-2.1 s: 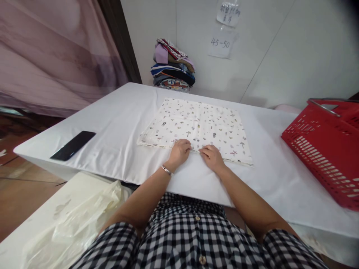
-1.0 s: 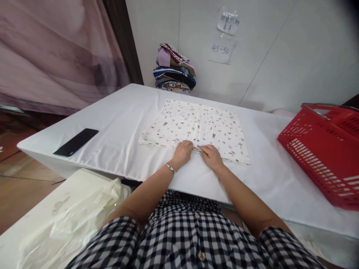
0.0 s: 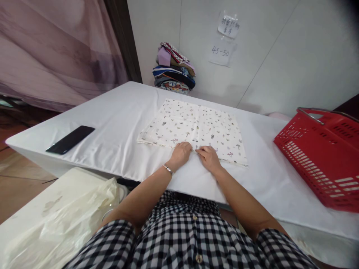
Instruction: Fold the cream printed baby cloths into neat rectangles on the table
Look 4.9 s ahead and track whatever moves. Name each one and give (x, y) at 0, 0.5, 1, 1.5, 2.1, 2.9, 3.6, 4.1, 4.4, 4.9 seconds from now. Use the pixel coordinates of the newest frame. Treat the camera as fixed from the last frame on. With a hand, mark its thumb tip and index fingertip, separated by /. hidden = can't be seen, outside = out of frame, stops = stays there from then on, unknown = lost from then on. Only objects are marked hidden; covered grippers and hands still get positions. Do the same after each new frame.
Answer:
left hand: (190, 150)/(191, 151) (190, 151)/(191, 152) (184, 149)/(186, 151) (175, 149)/(178, 148) (179, 147)/(180, 149) (181, 148)/(182, 149) (178, 148)/(178, 150) (171, 148)/(173, 149) (152, 147)/(154, 147) (165, 146)/(167, 147)
right hand: (199, 153)/(194, 151) (195, 154)/(191, 150) (195, 153)/(190, 151) (195, 153)/(191, 151) (194, 153)/(191, 151) (194, 152)/(191, 151) (185, 153)/(183, 150) (181, 151)/(179, 149) stops

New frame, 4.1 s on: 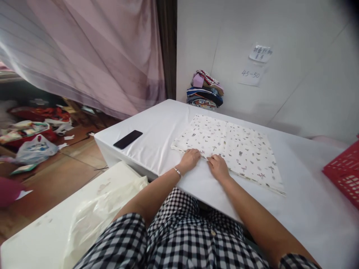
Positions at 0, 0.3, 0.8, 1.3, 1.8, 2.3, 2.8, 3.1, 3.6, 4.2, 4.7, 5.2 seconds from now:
left hand: (199, 157)/(200, 158) (183, 152)/(185, 154) (194, 154)/(195, 156) (196, 154)/(196, 156) (196, 155)/(196, 155) (195, 154)/(196, 156) (194, 155)/(194, 158) (182, 153)/(184, 156) (179, 148)/(179, 149) (184, 151)/(183, 152) (181, 152)/(182, 152) (172, 147)/(172, 146)
right hand: (208, 161)/(206, 159) (208, 161)/(205, 159) (208, 161)/(205, 159) (209, 161)/(206, 158) (209, 161)/(206, 158) (209, 161)/(206, 158) (201, 159)/(200, 157) (198, 158)/(196, 156) stops

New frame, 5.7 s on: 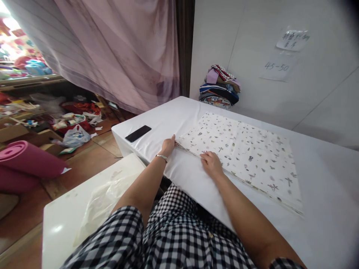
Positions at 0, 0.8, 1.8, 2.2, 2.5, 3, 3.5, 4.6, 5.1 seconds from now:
left hand: (175, 136)/(177, 145) (178, 142)/(177, 144) stops
right hand: (203, 158)/(199, 156) (204, 159)/(199, 156) (204, 159)/(199, 156) (204, 159)/(199, 156) (204, 159)/(199, 156) (204, 159)/(200, 156) (204, 160)/(199, 157) (199, 162)/(196, 158) (173, 156)/(176, 146)

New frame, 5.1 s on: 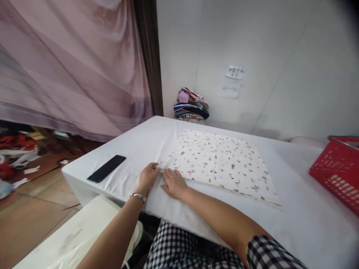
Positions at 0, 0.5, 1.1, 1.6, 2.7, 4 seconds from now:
right hand: (161, 186)/(162, 173) (217, 196)/(216, 184) (270, 193)/(269, 200) (274, 196)/(276, 197) (240, 192)/(238, 183) (203, 190)/(203, 178)

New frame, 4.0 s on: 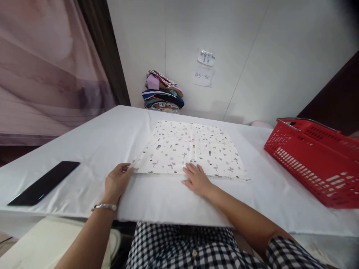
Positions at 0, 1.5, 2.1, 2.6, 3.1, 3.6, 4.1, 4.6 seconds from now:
cream printed baby cloth: (191, 147) (192, 147) (192, 148) (193, 149) (193, 149) (197, 147) (210, 147) (214, 144)
left hand: (131, 168)/(130, 165) (131, 168)/(130, 165) (132, 168)/(130, 165) (133, 170)/(132, 167) (132, 173)/(131, 168) (142, 161)/(141, 157) (195, 166)/(194, 155) (179, 156)/(177, 153)
right hand: (183, 181)/(183, 169) (226, 180)/(223, 171) (245, 172)/(247, 169) (248, 173)/(247, 167) (233, 173)/(230, 166) (210, 172)/(207, 166) (194, 157)/(191, 159) (221, 138)/(217, 136)

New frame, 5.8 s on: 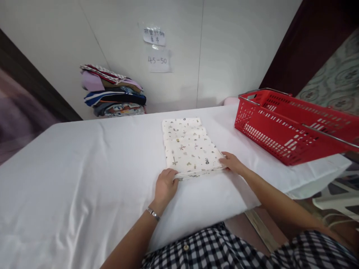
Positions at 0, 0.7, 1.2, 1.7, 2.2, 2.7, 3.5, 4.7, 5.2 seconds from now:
cream printed baby cloth: (188, 145) (188, 146) (167, 154) (163, 156) (152, 164) (152, 164) (155, 163) (159, 166) (159, 165)
left hand: (174, 178)/(179, 174) (171, 179)/(173, 177) (112, 167)/(113, 166) (163, 197)/(168, 190) (106, 205)/(107, 192) (107, 206)/(108, 193) (108, 208)/(111, 194) (154, 190)/(155, 186) (159, 188)/(159, 184)
right hand: (218, 159)/(218, 153) (220, 162)/(223, 153) (187, 210)/(180, 190) (197, 189)/(192, 184) (206, 167)/(204, 167) (196, 165)/(202, 165) (202, 160)/(207, 162) (180, 183)/(176, 179) (175, 181)/(172, 181)

